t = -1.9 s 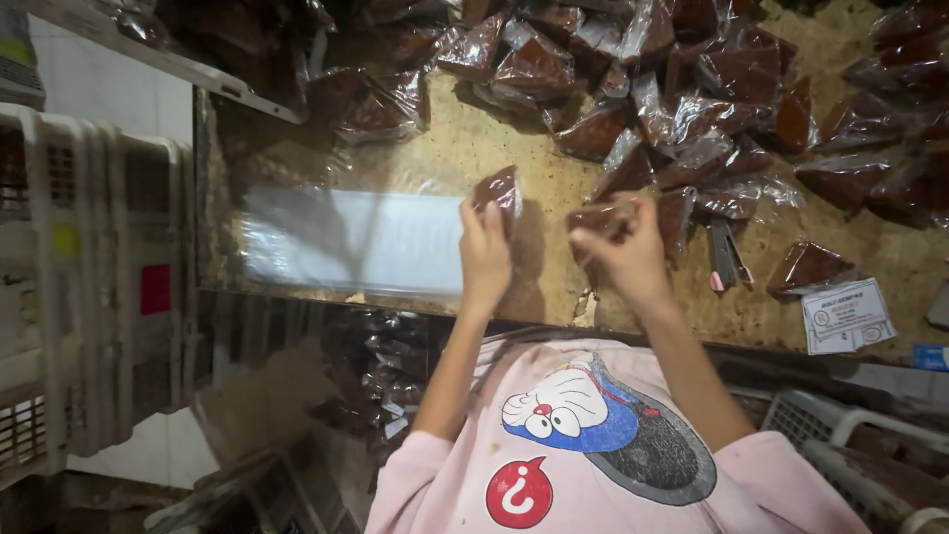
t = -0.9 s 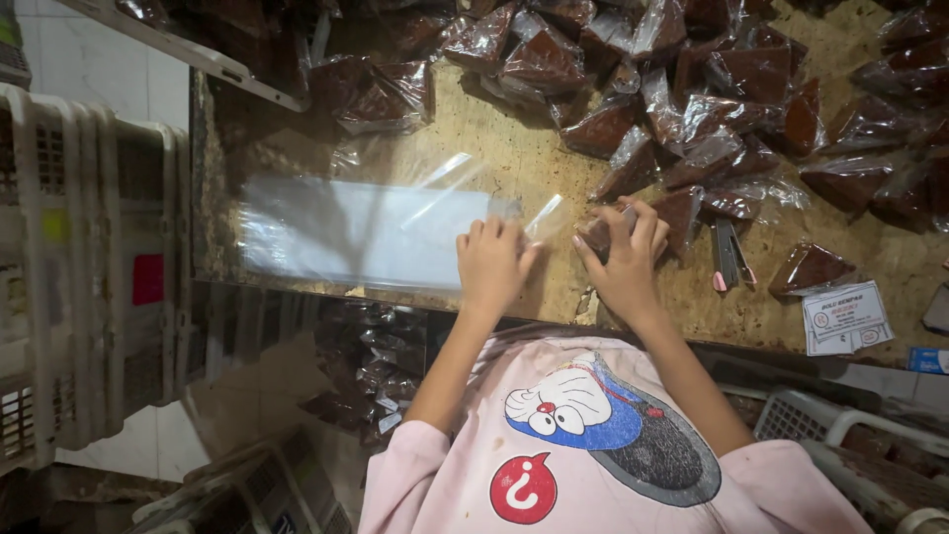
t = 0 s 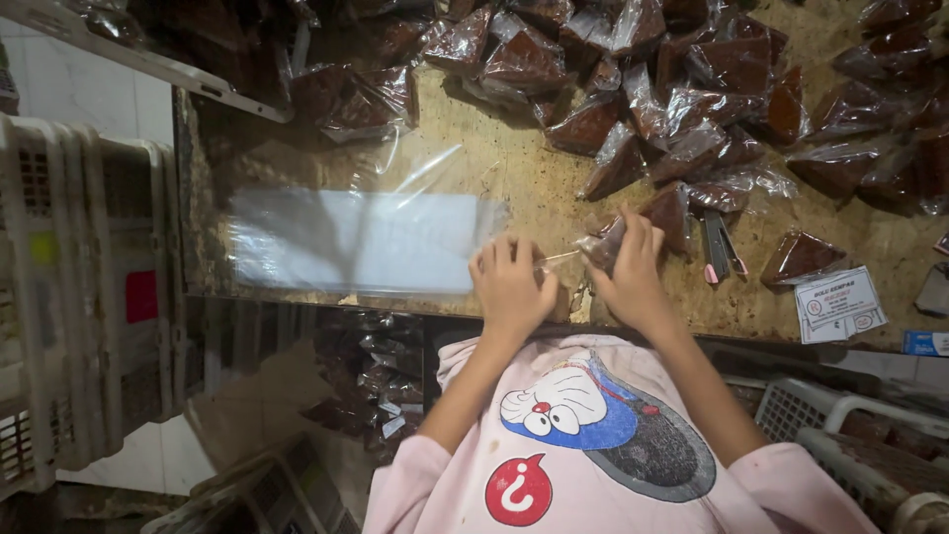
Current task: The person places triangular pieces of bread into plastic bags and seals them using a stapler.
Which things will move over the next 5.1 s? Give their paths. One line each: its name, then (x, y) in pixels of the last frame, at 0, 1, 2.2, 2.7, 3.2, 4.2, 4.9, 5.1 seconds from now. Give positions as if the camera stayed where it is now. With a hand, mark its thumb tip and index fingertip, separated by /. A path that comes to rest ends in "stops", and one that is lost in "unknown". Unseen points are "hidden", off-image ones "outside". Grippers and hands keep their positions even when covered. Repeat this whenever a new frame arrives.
clear plastic bag: (452, 215) (520, 223) (514, 218) (502, 218) (515, 224) (513, 200) (496, 195) (496, 195)
wrapped triangular bread: (611, 237) (479, 206) stops
wrapped triangular bread: (601, 248) (527, 243) (527, 243) (527, 243) (527, 243) hidden hidden hidden
wrapped triangular bread: (669, 212) (665, 210) (628, 225) (639, 255) (629, 242) (553, 250) (519, 210) (519, 210)
wrapped triangular bread: (614, 162) (614, 162) (600, 211) (613, 242) (608, 226) hidden hidden hidden
wrapped triangular bread: (721, 191) (721, 191) (721, 191) (721, 191) (721, 191) (721, 191) (664, 223) (598, 219)
left hand: (548, 270)/(536, 257) (591, 274)/(571, 263) (620, 262)/(597, 210) (612, 235)/(613, 206) (588, 257)/(592, 252) (547, 282)/(541, 217) (643, 282)/(638, 201) (626, 249)/(582, 197)
right hand: (583, 266)/(618, 213) (638, 221)/(677, 198) (615, 223)/(625, 204) (685, 244)/(623, 226) (600, 249)/(636, 203) (577, 269)/(570, 240) (632, 240)/(658, 213) (652, 161)/(717, 134)

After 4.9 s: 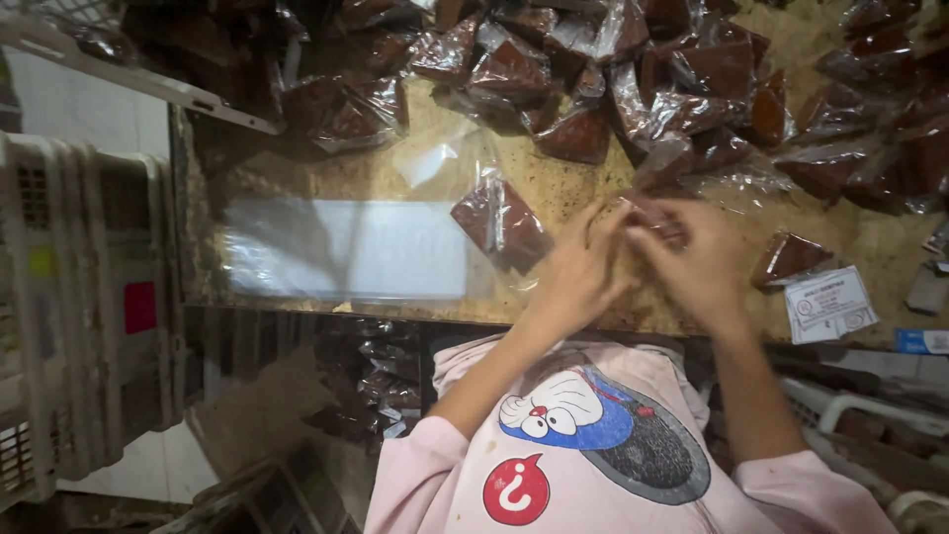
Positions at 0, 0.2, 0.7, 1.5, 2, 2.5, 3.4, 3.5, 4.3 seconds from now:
clear plastic bag: (486, 205) (486, 205) (486, 205) (493, 210) (493, 212) (468, 206) (468, 205) (467, 205) (479, 202)
wrapped triangular bread: (652, 223) (585, 220) (565, 242) (551, 268) (535, 245) hidden hidden hidden (507, 223)
wrapped triangular bread: (666, 160) (670, 154) (581, 232) (559, 273) (540, 248) hidden hidden hidden hidden
wrapped triangular bread: (690, 114) (690, 114) (690, 114) (690, 114) (690, 114) (664, 111) (631, 236) (625, 228) (565, 249)
wrapped triangular bread: (629, 107) (629, 107) (629, 107) (629, 107) (629, 107) (629, 107) (609, 215) (604, 209) hidden
left hand: (634, 281)/(626, 201) (614, 249)/(571, 198) (557, 241)/(542, 201) (531, 275)/(533, 269) (557, 276)/(552, 273) (590, 205)/(588, 184) (568, 213)/(571, 214) (569, 213)/(570, 202) (577, 281)/(578, 237)
right hand: (622, 239)/(648, 212) (640, 161)/(704, 133) (620, 212)/(640, 172) (546, 310)/(537, 267) (557, 261)/(554, 244) (680, 117)/(706, 88) (635, 261)/(643, 206) (625, 259)/(645, 202) (579, 292)/(586, 233)

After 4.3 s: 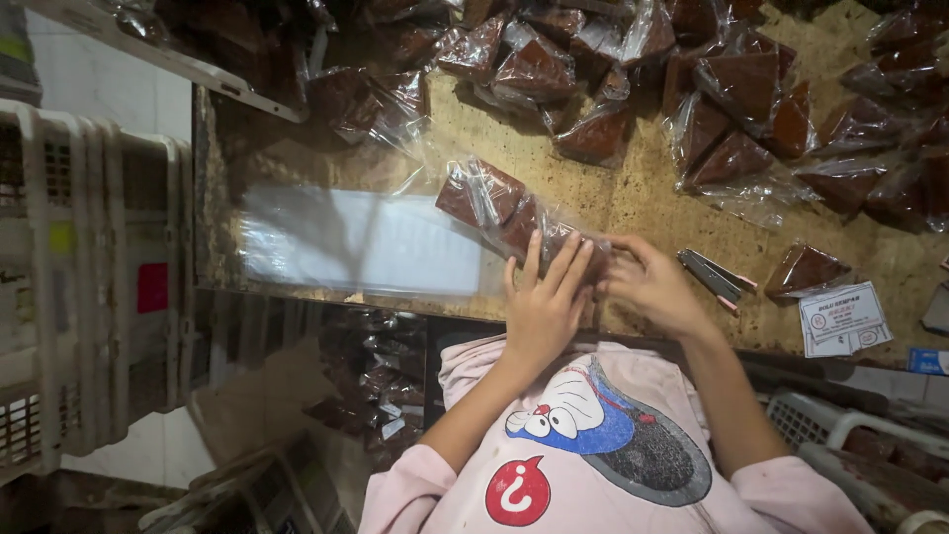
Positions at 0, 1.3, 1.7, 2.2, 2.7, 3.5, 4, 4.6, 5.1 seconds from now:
clear plastic bag: (497, 205) (480, 181) stops
gray and pink stapler: (716, 277) (716, 277) (716, 277) (716, 277) (716, 277) (672, 291) (720, 253) (673, 251) (708, 209)
wrapped triangular bread: (581, 255) (520, 218) stops
wrapped triangular bread: (733, 160) (600, 271) (563, 271) (587, 272) (596, 280) (570, 279) (593, 292) (629, 301) (584, 284)
wrapped triangular bread: (740, 85) (740, 85) (740, 85) (740, 85) (740, 85) (740, 85) (740, 85) (740, 85) (726, 63)
left hand: (589, 288)/(593, 245) (612, 254)/(598, 241) (560, 236)/(549, 253) (599, 283)/(600, 244) (606, 275)/(603, 258) (577, 257)/(580, 248) (604, 276)/(596, 268) (633, 281)/(626, 277) (583, 279)/(583, 246)
right hand: (591, 300)/(600, 241) (630, 240)/(628, 245) (589, 269)/(622, 203) (607, 266)/(617, 289) (619, 260)/(622, 248) (674, 245)/(686, 220) (730, 244)/(715, 227) (738, 226)/(660, 248) (722, 102)/(728, 42)

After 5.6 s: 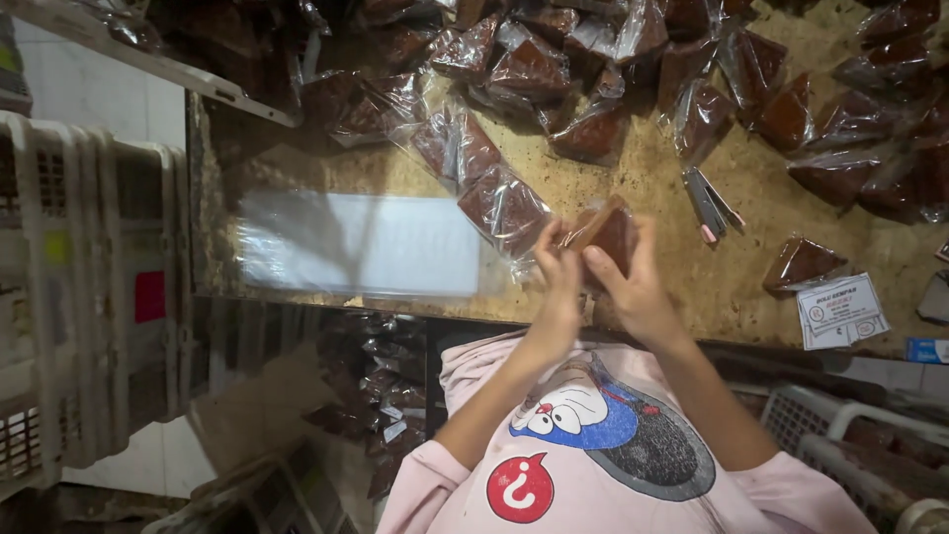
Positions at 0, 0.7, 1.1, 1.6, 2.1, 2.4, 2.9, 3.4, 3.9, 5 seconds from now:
clear plastic bag: (479, 184) (487, 185) (483, 190) (484, 189) (489, 195) (488, 199) (493, 190) (517, 211) (528, 222) (505, 204)
white paper label: (838, 309) (838, 309) (827, 315) (830, 308) (836, 302) (847, 301) (742, 286) (587, 275) (642, 292) (520, 216)
wrapped triangular bread: (584, 237) (644, 218) stops
wrapped triangular bread: (608, 240) (660, 222) (660, 222) (660, 222) (660, 222) (660, 222) (660, 222) (660, 222) (660, 222) (652, 208)
left hand: (567, 263)/(560, 226) (566, 264)/(534, 255) (515, 281)/(518, 274) (521, 275)/(521, 275) (530, 295)/(536, 300) (535, 285)/(528, 275) (564, 305)/(539, 288) (613, 310)/(606, 311) (619, 322)/(615, 323) (554, 276)/(552, 272)
right hand: (576, 256)/(600, 223) (848, 281)/(917, 258) (854, 308)/(862, 305) (874, 313)/(883, 293) (858, 290)/(872, 283) (894, 295)/(887, 299) (795, 290)/(805, 272) (603, 271)/(607, 265) (663, 309)/(675, 303) (601, 237)/(671, 170)

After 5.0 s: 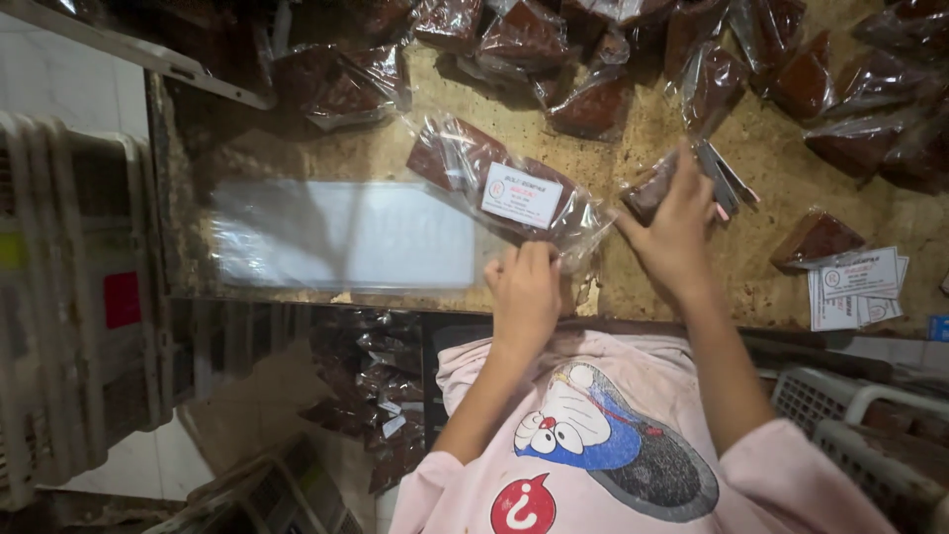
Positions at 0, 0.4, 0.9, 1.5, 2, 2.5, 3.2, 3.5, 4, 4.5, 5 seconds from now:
clear plastic bag: (501, 185) (501, 183) (500, 193) (519, 202) (515, 196) (522, 225) (601, 278) (601, 282) (621, 306) (631, 303) (624, 327)
white paper label: (522, 194) (522, 194) (522, 194) (528, 206) (527, 201) (548, 235) hidden hidden hidden hidden hidden
wrapped triangular bread: (647, 190) (648, 289) (605, 290) (612, 270) (585, 247) hidden hidden hidden hidden hidden hidden
wrapped triangular bread: (660, 185) (660, 289) (617, 302) (627, 276) (594, 254) hidden hidden hidden hidden hidden hidden
left hand: (556, 262)/(553, 258) (574, 274)/(566, 280) (580, 297)/(574, 297) (586, 290)/(580, 293) (606, 296)/(598, 296) (613, 326)/(614, 280) (596, 298)/(599, 257) (604, 297)/(603, 273) (622, 349)/(620, 243) (650, 310)/(643, 290) (653, 318)/(644, 299)
right hand: (605, 219)/(681, 142) (646, 329)/(609, 248) (591, 313)/(565, 246) (621, 260)/(606, 247) (599, 280)/(599, 251) (649, 238)/(618, 247) (791, 238)/(798, 258) (816, 314)/(717, 282) (692, 266)/(683, 305) (708, 286)/(722, 266) (665, 336)/(658, 296)

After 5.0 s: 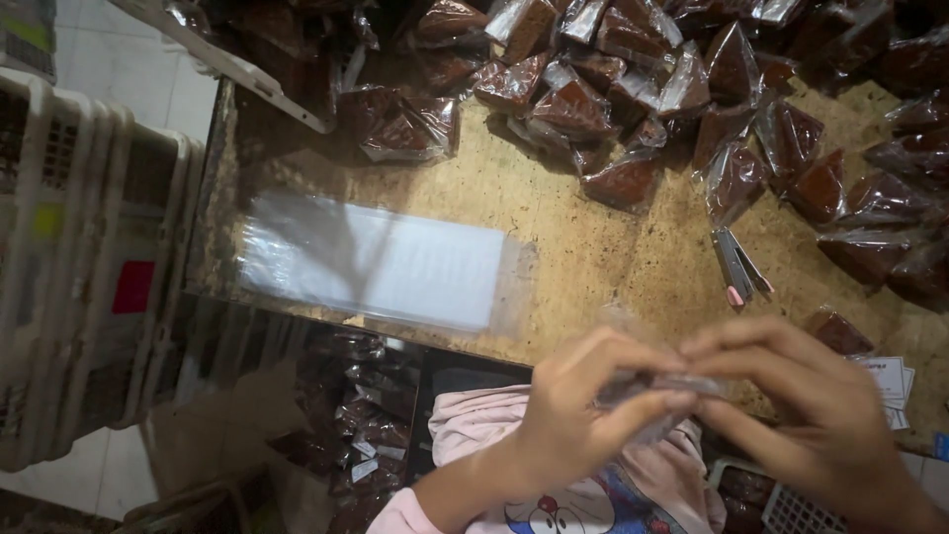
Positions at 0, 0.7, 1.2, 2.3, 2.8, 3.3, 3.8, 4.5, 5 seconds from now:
clear plastic bag: (660, 393) (725, 371) (711, 338) (711, 323) (720, 339) (596, 302) (614, 312) stops
gray and pink stapler: (738, 267) (730, 254) (741, 257) (873, 365) (884, 336) (846, 345) (694, 341) (642, 332) (624, 370)
small blue staple box: (942, 445) (942, 445) (942, 445) (942, 445) (942, 445) (942, 445) (942, 445) (942, 445) outside
left hand: (685, 389)/(678, 369) (743, 385)/(730, 347) (708, 321)/(699, 330) (779, 374)/(761, 363) (738, 381)/(728, 325) (676, 352)/(671, 267) (718, 394)/(707, 354) (680, 319)/(716, 332) (686, 331)/(684, 359)
right hand: (689, 410)/(687, 370) (787, 293)/(733, 310) (744, 263)/(746, 265) outside/(826, 369) outside/(890, 317) outside/(879, 321) (714, 332)/(698, 336) (716, 375)/(694, 425) (936, 447)/outside

